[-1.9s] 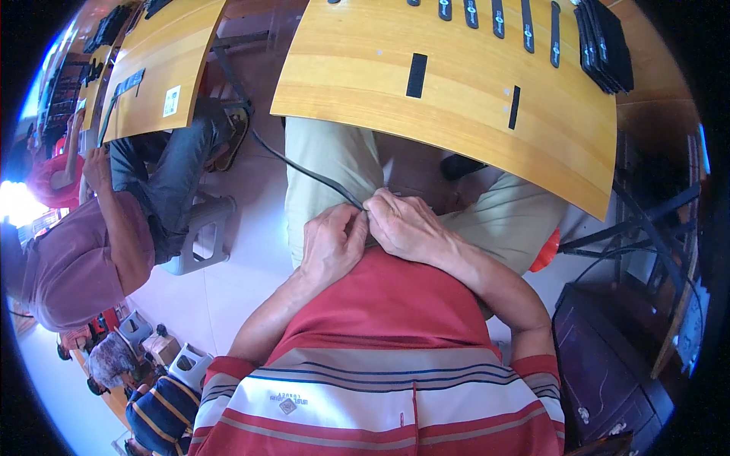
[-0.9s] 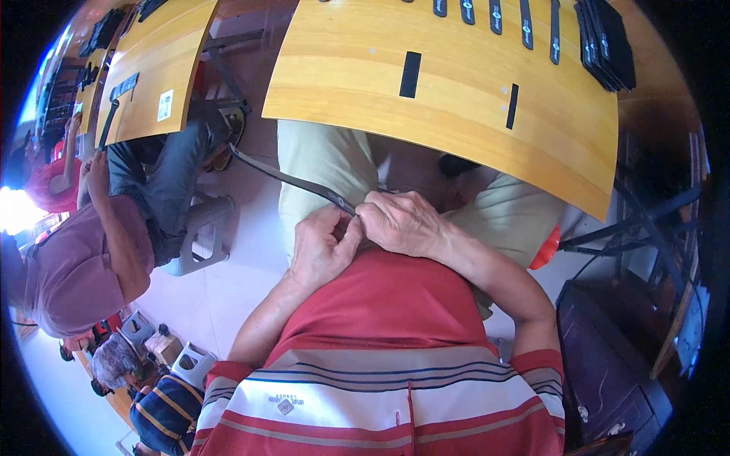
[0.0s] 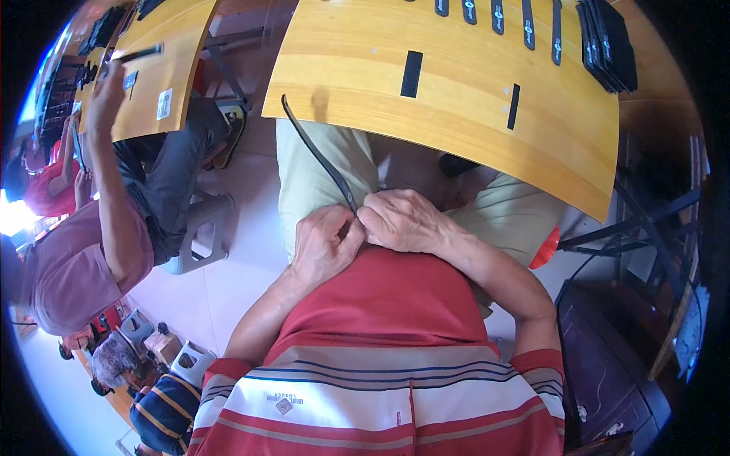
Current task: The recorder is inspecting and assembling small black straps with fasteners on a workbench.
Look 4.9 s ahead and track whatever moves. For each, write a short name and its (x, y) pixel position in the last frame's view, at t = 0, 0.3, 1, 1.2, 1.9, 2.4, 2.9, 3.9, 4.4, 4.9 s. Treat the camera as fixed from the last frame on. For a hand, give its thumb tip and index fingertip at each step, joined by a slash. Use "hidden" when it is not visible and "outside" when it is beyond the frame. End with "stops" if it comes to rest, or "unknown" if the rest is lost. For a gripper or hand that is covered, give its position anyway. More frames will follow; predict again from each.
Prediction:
black hook-and-loop strap with logo: (323, 160) (320, 163) (314, 159) (313, 161) (326, 202) (345, 227) (384, 249) (378, 260) (419, 225) (405, 192)
black hook-and-loop strap with logo: (324, 161) (322, 164) (315, 160) (314, 162) (337, 211) (342, 232) (657, 156) (598, 155) stops
left hand: (357, 224)/(347, 228) (358, 227)/(350, 230) (358, 214)/(348, 220) (355, 217)/(350, 222) (348, 257)/(337, 263) (361, 263)/(350, 268) (325, 328)/(311, 323) (364, 292)/(350, 297) (429, 285)/(422, 282) (359, 159)/(369, 160)
right hand: (364, 225)/(376, 221) (371, 227)/(376, 221) (364, 215)/(362, 207) (360, 220)/(362, 211) (397, 175)/(399, 171) (358, 243)/(354, 227) (681, 189)/(676, 185) (565, 181)/(584, 173) (443, 270)/(435, 232) (454, 219)/(452, 198)

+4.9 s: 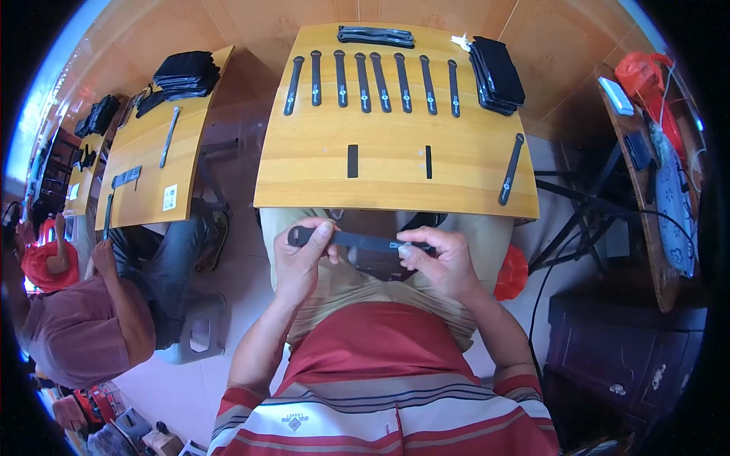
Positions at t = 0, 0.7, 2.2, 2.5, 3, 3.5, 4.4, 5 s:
black hook-and-loop strap with logo: (362, 241) (388, 167) (392, 157) stops
left hand: (325, 223)/(332, 224) (338, 163)/(339, 166) (345, 154)/(343, 157) (343, 154)/(342, 156) stops
right hand: (402, 251)/(397, 238) (436, 169)/(432, 168) (447, 159)/(446, 155) stops

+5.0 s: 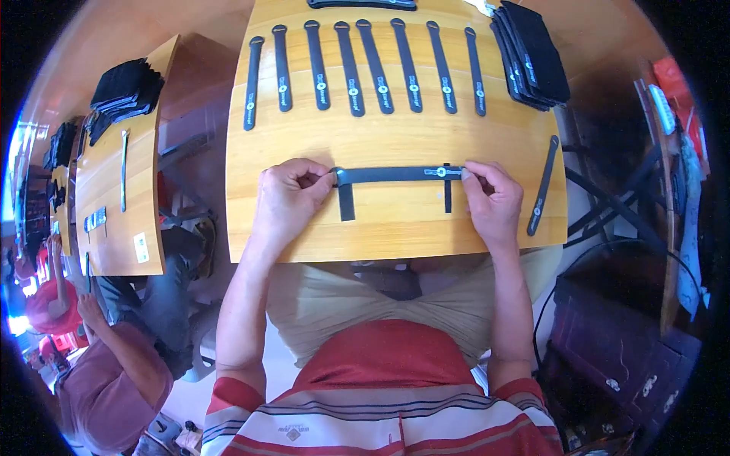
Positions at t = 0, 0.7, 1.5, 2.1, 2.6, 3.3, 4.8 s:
left hand: (329, 179)/(327, 178) (328, 178)/(324, 179) (327, 176)/(323, 179) (328, 175)/(326, 169) (329, 173)/(329, 170) (328, 191)/(343, 175) (320, 234)/(319, 212)
right hand: (466, 174)/(467, 167) (465, 171)/(465, 166) (464, 170)/(463, 167) (463, 167)/(465, 163) (464, 166)/(463, 166) (456, 176)/(460, 170) (514, 251)/(519, 234)

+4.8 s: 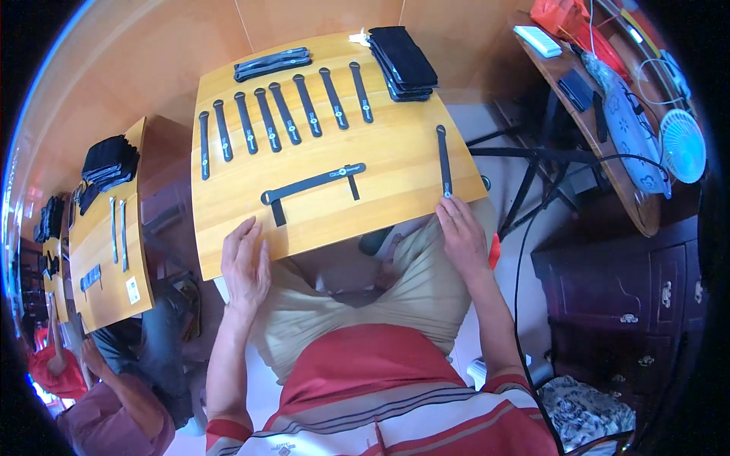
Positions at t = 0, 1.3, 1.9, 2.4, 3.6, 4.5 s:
black hook-and-loop strap with logo: (445, 163) (342, 234) (318, 188) stops
left hand: (265, 244)/(261, 225) (304, 254)/(306, 250) (271, 201)/(275, 199) (270, 208)/(270, 209) (270, 211)/(269, 213) (267, 212)/(269, 215)
right hand: (445, 224)/(440, 206) (399, 220)/(402, 211) (373, 173)/(371, 170) stops

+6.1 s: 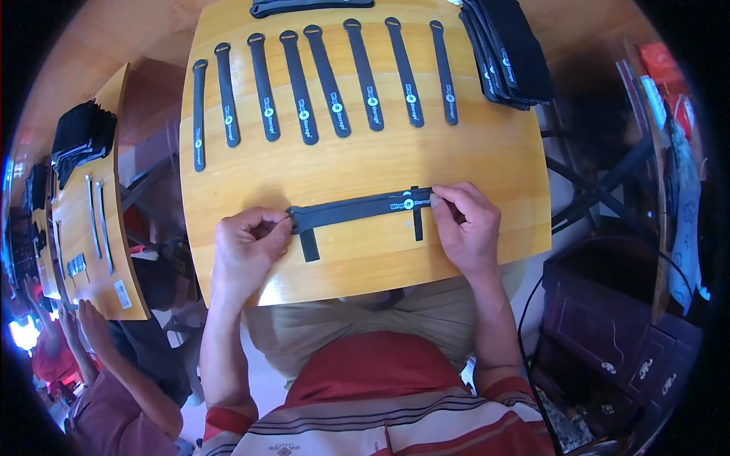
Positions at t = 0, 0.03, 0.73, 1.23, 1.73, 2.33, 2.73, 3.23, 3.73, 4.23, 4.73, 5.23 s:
black hook-and-loop strap with logo: (360, 210) (361, 209) (361, 210) (361, 208) (361, 207) (358, 203) (358, 205) (381, 194) (384, 196) (382, 194) (384, 194) (372, 195)
left hand: (288, 221)/(288, 226) (288, 221)/(288, 226) (287, 222)/(287, 227) (286, 223)/(285, 225) (290, 222)/(284, 222) (294, 224)/(295, 220) (290, 223)/(292, 212) (293, 221)/(288, 209) stops
right hand: (436, 198)/(438, 190) (436, 198)/(438, 190) (439, 199)/(439, 194) (432, 207)/(435, 201) (437, 216)/(431, 202) (433, 212)/(429, 202) (424, 210)/(427, 197) (310, 215)/(301, 201) (310, 212)/(309, 208) (312, 213)/(296, 197) (297, 216)/(301, 206) (303, 213)/(294, 198)

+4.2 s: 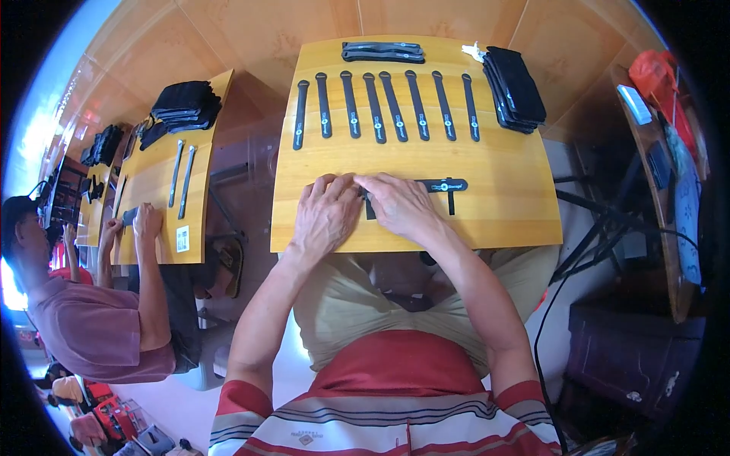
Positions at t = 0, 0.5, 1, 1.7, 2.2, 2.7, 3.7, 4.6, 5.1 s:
black hook-and-loop strap with logo: (425, 186) (427, 186) (418, 186) (425, 186) (429, 186) (434, 186) (581, 181) (454, 272) (427, 245)
left hand: (358, 202)/(354, 186) (355, 204)/(354, 188) (357, 204)/(356, 186) (358, 201)/(355, 187) (357, 193)/(355, 184) (358, 192)/(362, 184) (356, 194)/(365, 184) (443, 265)/(449, 252) (387, 237)/(386, 230)
right hand: (374, 193)/(364, 181) (364, 193)/(366, 189) (368, 192)/(362, 184) (372, 192)/(371, 194) (378, 191)/(375, 188) (381, 194)/(378, 189) (592, 203)/(594, 203) (444, 282)/(458, 250) (462, 253)/(459, 242)

